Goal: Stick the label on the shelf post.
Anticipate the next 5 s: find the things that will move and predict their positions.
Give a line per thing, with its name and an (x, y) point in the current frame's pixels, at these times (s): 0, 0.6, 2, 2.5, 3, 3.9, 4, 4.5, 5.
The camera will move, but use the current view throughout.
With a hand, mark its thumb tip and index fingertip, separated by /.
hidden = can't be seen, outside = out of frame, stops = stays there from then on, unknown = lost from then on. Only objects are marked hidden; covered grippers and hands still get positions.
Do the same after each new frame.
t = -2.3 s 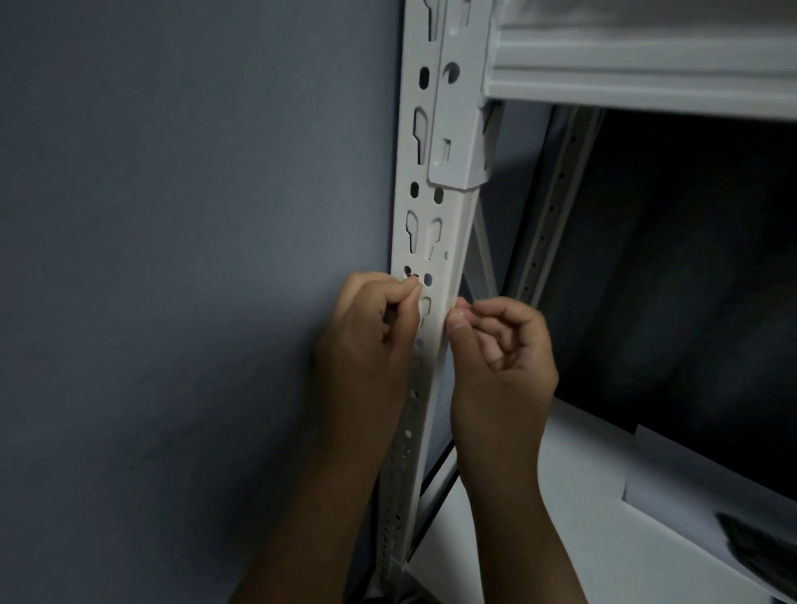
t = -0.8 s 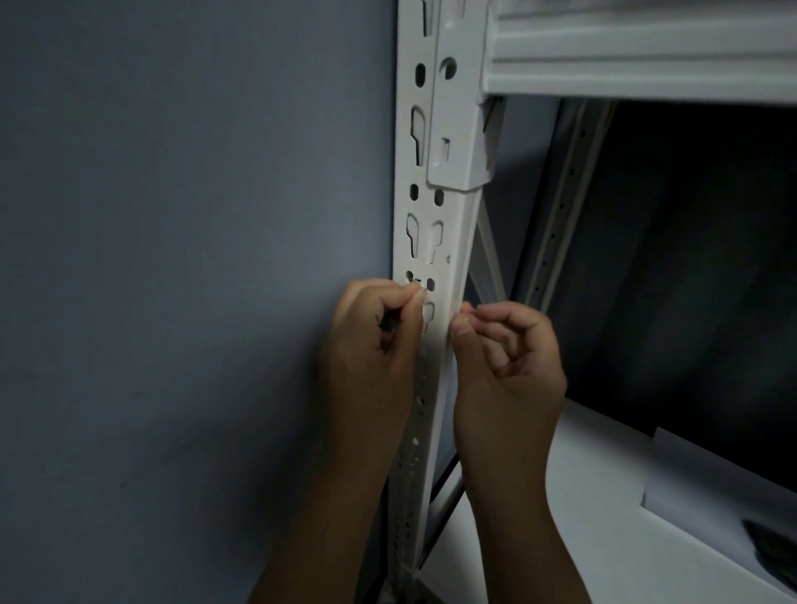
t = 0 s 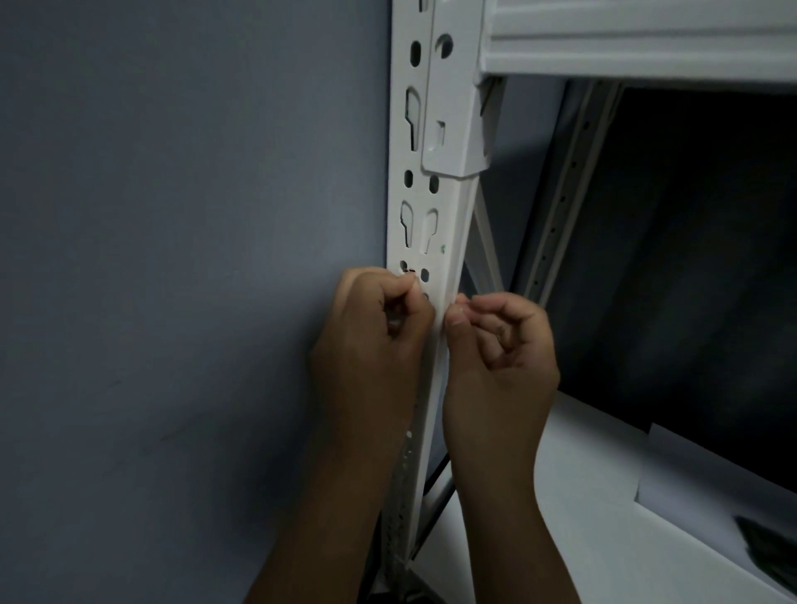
left hand: (416, 289)/(415, 295) (399, 280)/(414, 287) (385, 282)/(391, 268) (387, 272)/(389, 284) (374, 281)/(389, 283) (405, 273)/(400, 286) (407, 275)/(402, 285) (388, 281)/(393, 292) (394, 271)/(399, 287)

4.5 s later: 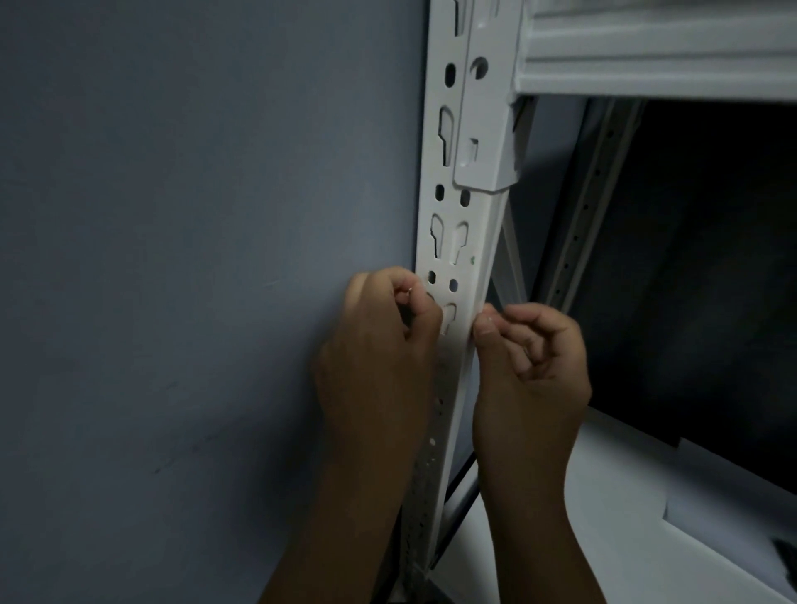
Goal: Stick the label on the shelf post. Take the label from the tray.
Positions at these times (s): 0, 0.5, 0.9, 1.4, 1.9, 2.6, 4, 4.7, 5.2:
left hand: (417, 291)/(422, 302) (423, 281)/(428, 297) (434, 282)/(430, 295) (414, 287)/(418, 303) (420, 278)/(423, 296) (427, 291)/(425, 300) (419, 366)/(439, 371) unknown
right hand: (481, 313)/(501, 307) (479, 314)/(502, 307) (480, 315)/(501, 307) (479, 317)/(499, 308) (479, 317)/(502, 308) (477, 326)/(499, 316) (433, 379)/(433, 355) unknown

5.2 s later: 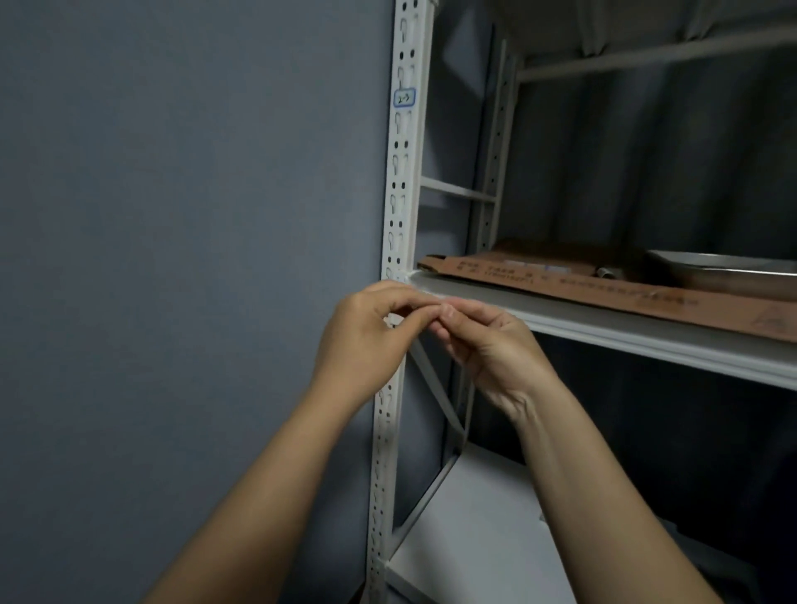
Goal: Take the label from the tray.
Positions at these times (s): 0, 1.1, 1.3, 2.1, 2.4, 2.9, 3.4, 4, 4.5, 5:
sheet of blue-bordered labels: hidden (569, 220) (569, 220) (569, 220) (535, 229) (520, 237) (519, 165) (486, 165) (493, 213) (500, 207)
left hand: (439, 305)/(449, 301) (636, 195)/(648, 194) (643, 206)/(659, 217) (535, 233)/(550, 233) (525, 268)/(505, 260) (502, 263)/(492, 254) (462, 223)/(461, 200) (474, 224)/(471, 209) (472, 228)/(475, 229) (474, 210)/(480, 213)
right hand: (439, 311)/(434, 301) (661, 194)/(644, 198) (707, 226)/(713, 229) (614, 218)/(593, 225) (519, 265)/(539, 269) (528, 263)/(523, 263) (527, 200)/(562, 211) (478, 238)/(476, 220) (484, 237)/(486, 224) (491, 220)/(488, 210)

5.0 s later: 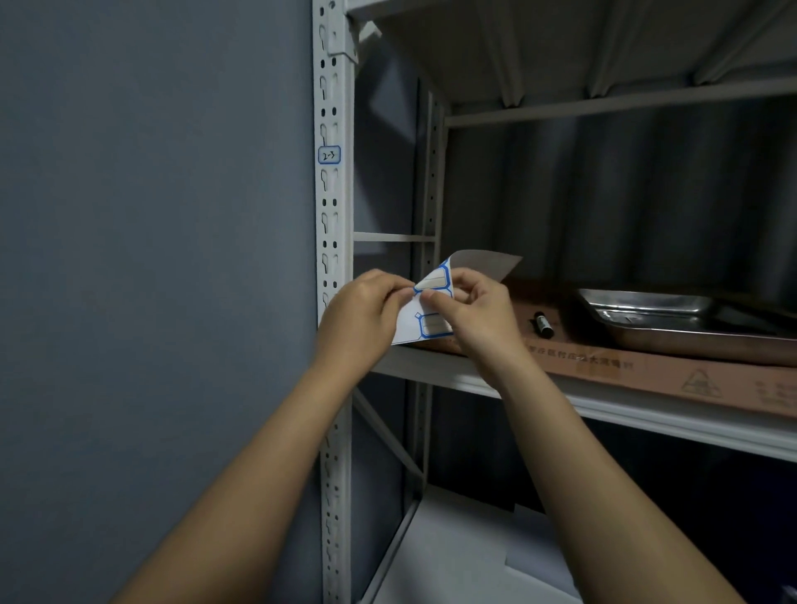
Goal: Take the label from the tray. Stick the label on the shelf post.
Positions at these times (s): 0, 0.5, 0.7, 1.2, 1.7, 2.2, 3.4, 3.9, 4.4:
sheet of blue-bordered labels: (432, 293) (437, 281) (452, 288) (437, 323) hidden hidden hidden hidden hidden
blue-bordered label marked 1-4: hidden (403, 265) (406, 252) (366, 332) (318, 458) (328, 469) (324, 457) stops
left hand: (407, 285)/(414, 285) (388, 253)/(400, 256) (395, 237)/(402, 244) (364, 339)/(365, 333) (300, 464)/(294, 447) (319, 468)/(319, 467) (315, 455)/(323, 457) stops
right hand: (425, 294)/(422, 286) (454, 292)/(453, 279) (467, 282)/(496, 268) (372, 331)/(369, 337) (335, 454)/(328, 457) (341, 469)/(338, 467) (339, 461)/(336, 459) stops

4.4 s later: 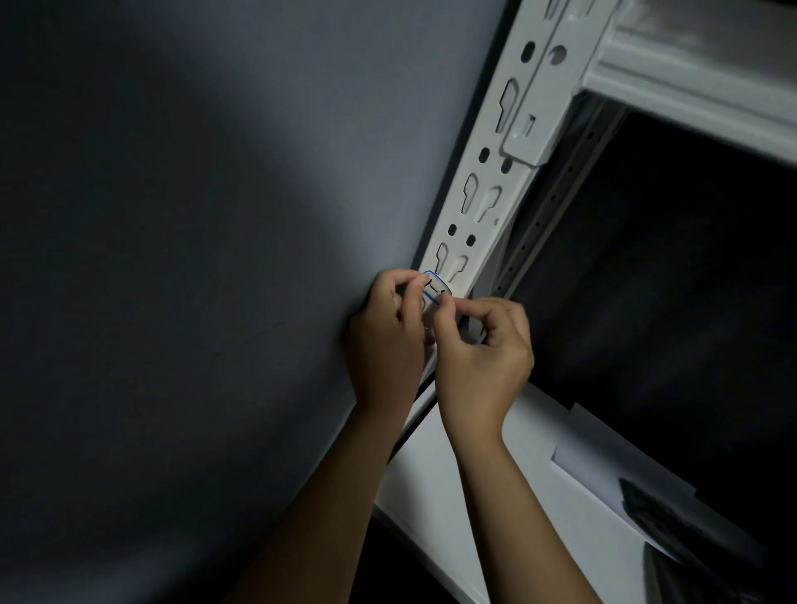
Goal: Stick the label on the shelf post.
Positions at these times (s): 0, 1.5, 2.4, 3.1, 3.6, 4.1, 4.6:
left hand: (415, 277)/(424, 283) (408, 309)/(425, 271) (410, 315)/(411, 274) (411, 314)/(416, 276) (407, 315)/(416, 276) (405, 302)/(423, 282) (431, 266)/(449, 282)
right hand: (446, 299)/(447, 308) (417, 276)/(463, 268) (432, 270)/(447, 271) (424, 292)/(455, 270) (433, 280)/(447, 272) (433, 272)/(451, 273) (448, 291)/(462, 255)

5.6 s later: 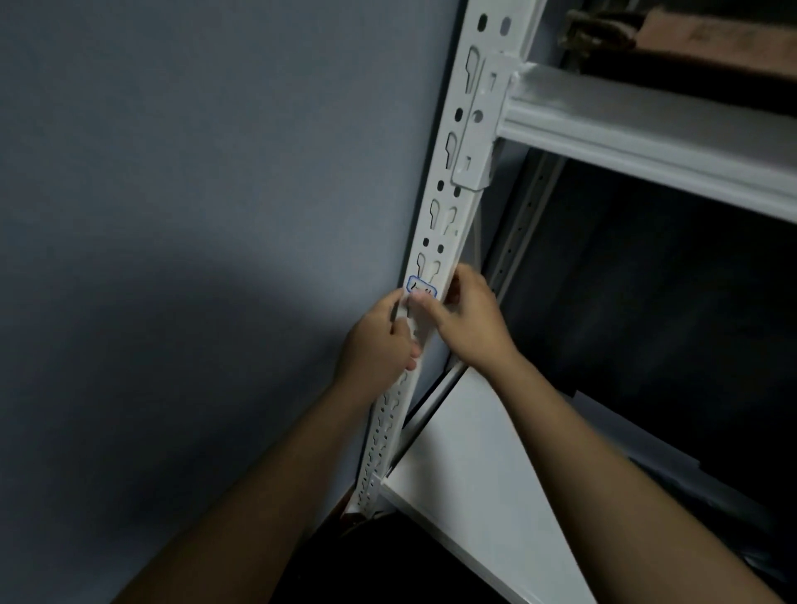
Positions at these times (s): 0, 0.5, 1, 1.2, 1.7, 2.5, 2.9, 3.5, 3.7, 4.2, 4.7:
left hand: (398, 314)/(409, 284) (411, 329)/(409, 296) (468, 251)/(489, 269) outside/(685, 18) unknown
right hand: (414, 285)/(433, 270) (426, 317)/(431, 270) (508, 266)/(504, 261) outside/(691, 39) unknown

